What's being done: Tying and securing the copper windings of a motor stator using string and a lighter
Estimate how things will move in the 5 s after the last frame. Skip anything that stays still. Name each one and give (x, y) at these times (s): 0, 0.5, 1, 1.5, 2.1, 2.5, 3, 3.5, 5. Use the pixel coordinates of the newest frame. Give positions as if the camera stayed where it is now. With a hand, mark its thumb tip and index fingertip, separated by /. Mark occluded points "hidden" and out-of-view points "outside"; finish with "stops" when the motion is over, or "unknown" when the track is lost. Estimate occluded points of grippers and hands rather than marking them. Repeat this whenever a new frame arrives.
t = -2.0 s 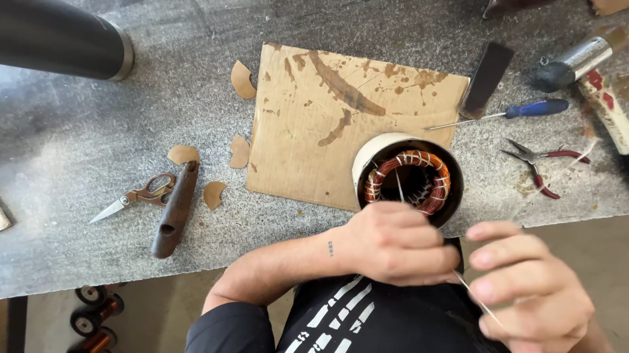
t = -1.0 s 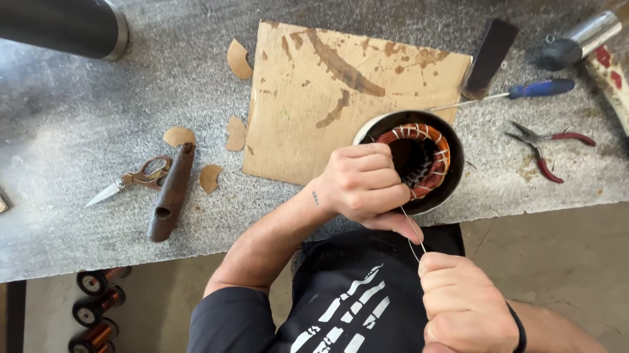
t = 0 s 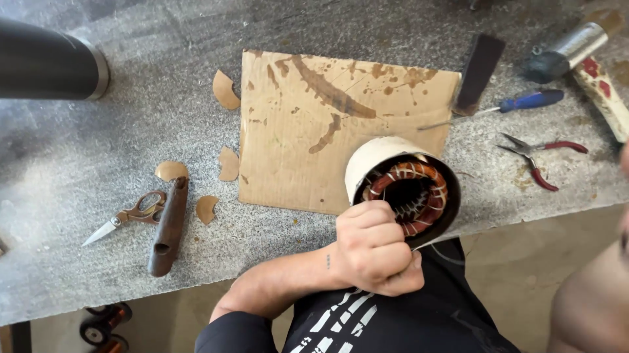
motor stator with copper windings in white housing: (403, 191) (386, 169) (381, 178) (373, 180) (373, 178) (379, 182) (382, 183) (384, 182) (392, 192)
white lacing string: (444, 255) (409, 176) (413, 205) (396, 208) (394, 201) (392, 198) (396, 205) (394, 198) (470, 198)
flat dark wedge strip: (479, 74) (483, 74) (436, 172) (392, 162) (378, 160) (395, 163) (375, 166) (405, 163) (498, 136)
left hand: (416, 246)/(385, 261) (396, 219)/(364, 232) (411, 235)/(379, 248) (392, 241)/(369, 243) (387, 231)/(368, 240) (388, 232)/(362, 240) (391, 235)/(362, 240) (387, 229)/(357, 239) (416, 183)/(376, 203)
right hand: (620, 166)/(593, 174) (469, 97)/(496, 29) (453, 196)/(445, 168) (419, 175)/(395, 164) (405, 170)/(382, 160) (389, 176)/(380, 161) (395, 175)/(389, 175) (404, 156)/(388, 159) (428, 201)/(432, 184)

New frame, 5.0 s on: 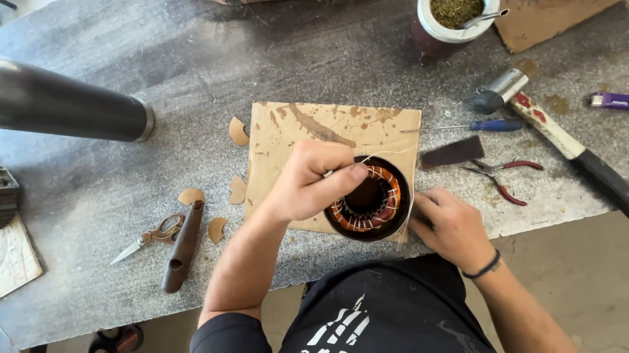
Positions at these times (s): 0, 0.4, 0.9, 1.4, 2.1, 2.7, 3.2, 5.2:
white lacing string: (405, 181) (400, 195) (424, 203) (386, 167) (377, 128) (392, 138) (382, 122) hidden
copper wire needle: hidden hidden (389, 166) (350, 162) hidden hidden hidden hidden
left hand: (363, 171)/(338, 192) (341, 165)/(322, 188) (344, 246)/(312, 241) (322, 217)/(293, 215) (321, 203)/(291, 208) (321, 196)/(292, 202) (320, 194)/(290, 199) (348, 184)/(341, 157)
right hand: (411, 220)/(413, 203) (430, 212)/(426, 211) (408, 182)/(413, 174) (367, 180)/(365, 172) (343, 177)/(338, 171) (382, 203)/(378, 213) (374, 193)/(385, 209) unknown

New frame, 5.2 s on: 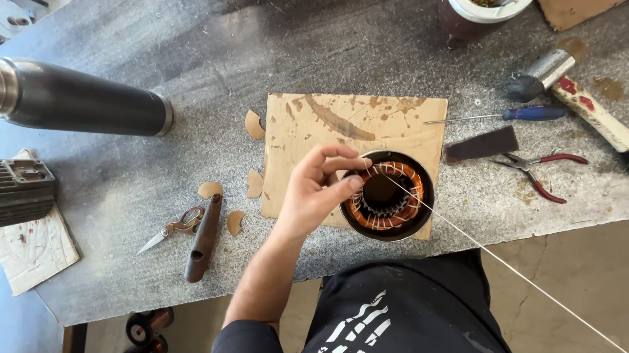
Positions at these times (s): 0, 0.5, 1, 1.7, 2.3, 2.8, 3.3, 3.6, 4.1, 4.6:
white lacing string: hidden (494, 250) (435, 228) (379, 233) (359, 220) (360, 217) (362, 200) (368, 199) stops
left hand: (361, 182)/(354, 154) (420, 221)/(428, 207) (393, 221)/(390, 219) (358, 225)/(364, 225) (360, 186)/(363, 165) (353, 181)/(357, 169) (356, 178)/(357, 166) (357, 179)/(359, 167) (355, 182)/(353, 178) (351, 179)/(351, 182)

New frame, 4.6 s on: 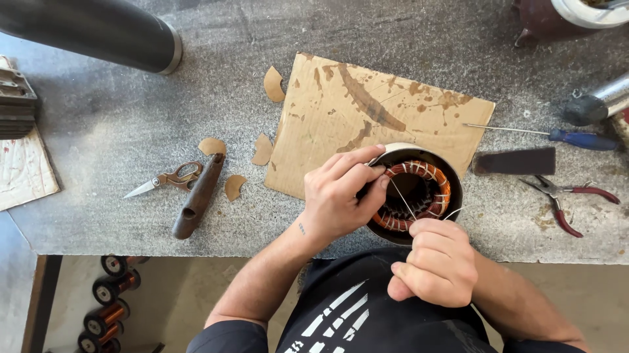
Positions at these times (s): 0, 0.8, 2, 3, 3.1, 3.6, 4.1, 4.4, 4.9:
white lacing string: (404, 200) (406, 200) (389, 203) (397, 201) (401, 202) stops
left hand: (383, 172)/(381, 175) (382, 176)/(387, 167) (384, 183)/(399, 137) (382, 178)/(384, 171) (383, 177)/(382, 172) (381, 182)/(383, 173) (381, 192)/(385, 173) stops
right hand: (389, 293)/(399, 264) (411, 297)/(411, 265) (386, 283)/(392, 264) (395, 293)/(403, 266) stops

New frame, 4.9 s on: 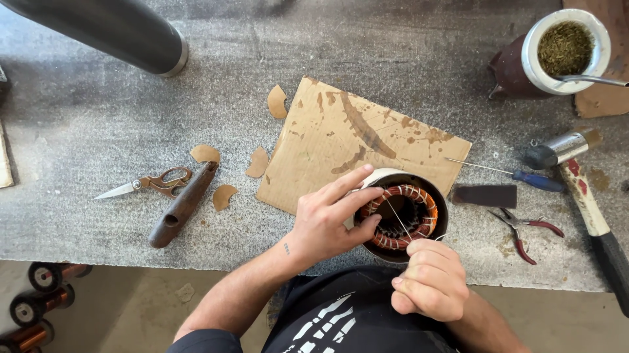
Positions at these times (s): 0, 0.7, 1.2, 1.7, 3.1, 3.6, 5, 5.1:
motor stator with copper windings in white housing: (403, 217) (402, 214) (400, 211) (407, 213) (408, 219) (391, 212) (383, 204) (384, 204)
white lacing string: (399, 220) (399, 221) (397, 217) (406, 227) (416, 320) (481, 281) (450, 251) (455, 248)
copper wire needle: hidden hidden hidden hidden (527, 281) (412, 201) (395, 193) (394, 192)
left hand: (375, 210)/(379, 192) (372, 207)/(376, 194) (375, 232)/(372, 193) (387, 235)/(397, 208) (380, 242)/(386, 240) (367, 261)/(378, 259) (355, 255)/(377, 261) (355, 255)/(377, 261)
right hand: (396, 307)/(400, 281) (397, 318)/(402, 288) (396, 310)/(400, 284) (398, 310)/(402, 288) (581, 312)/(579, 302) (434, 223)/(443, 221) (409, 218)/(418, 214) (408, 215)/(418, 210)

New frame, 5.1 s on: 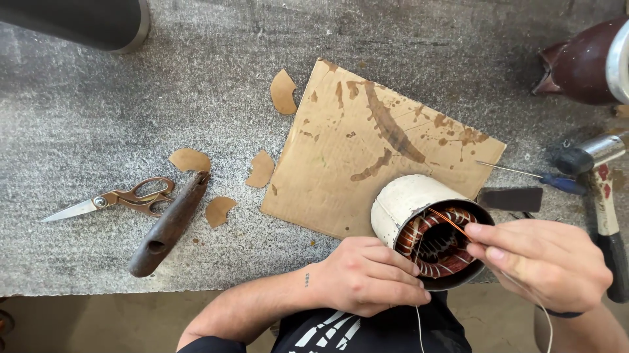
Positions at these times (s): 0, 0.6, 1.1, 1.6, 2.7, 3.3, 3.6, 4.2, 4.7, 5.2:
motor stator with copper windings in white housing: (431, 231) (452, 242) (458, 258) (464, 263) stops
white lacing string: (536, 302) outside outside (469, 306) (415, 141) (466, 162) (463, 163) (427, 152) (524, 342) (443, 246)
copper wire needle: (450, 223) (458, 226) hidden hidden hidden (478, 259) (468, 269) outside outside (447, 246)
left hand: (406, 297)/(426, 299) (422, 302)/(432, 301) (423, 294)/(423, 294) (424, 298)/(426, 294) (395, 244)/(399, 232) (407, 238)/(411, 224) (405, 238)/(409, 227) (407, 230)/(411, 219) (417, 241)/(421, 228) (451, 277)/(462, 256)
right hand: (468, 252)/(486, 251) (488, 257)/(471, 247) (463, 228)/(477, 238) (436, 215)/(447, 215) (457, 259)/(455, 257) (504, 286)/(500, 264) (452, 269)/(446, 250) (442, 279)/(446, 272) outside (463, 260)/(465, 246)

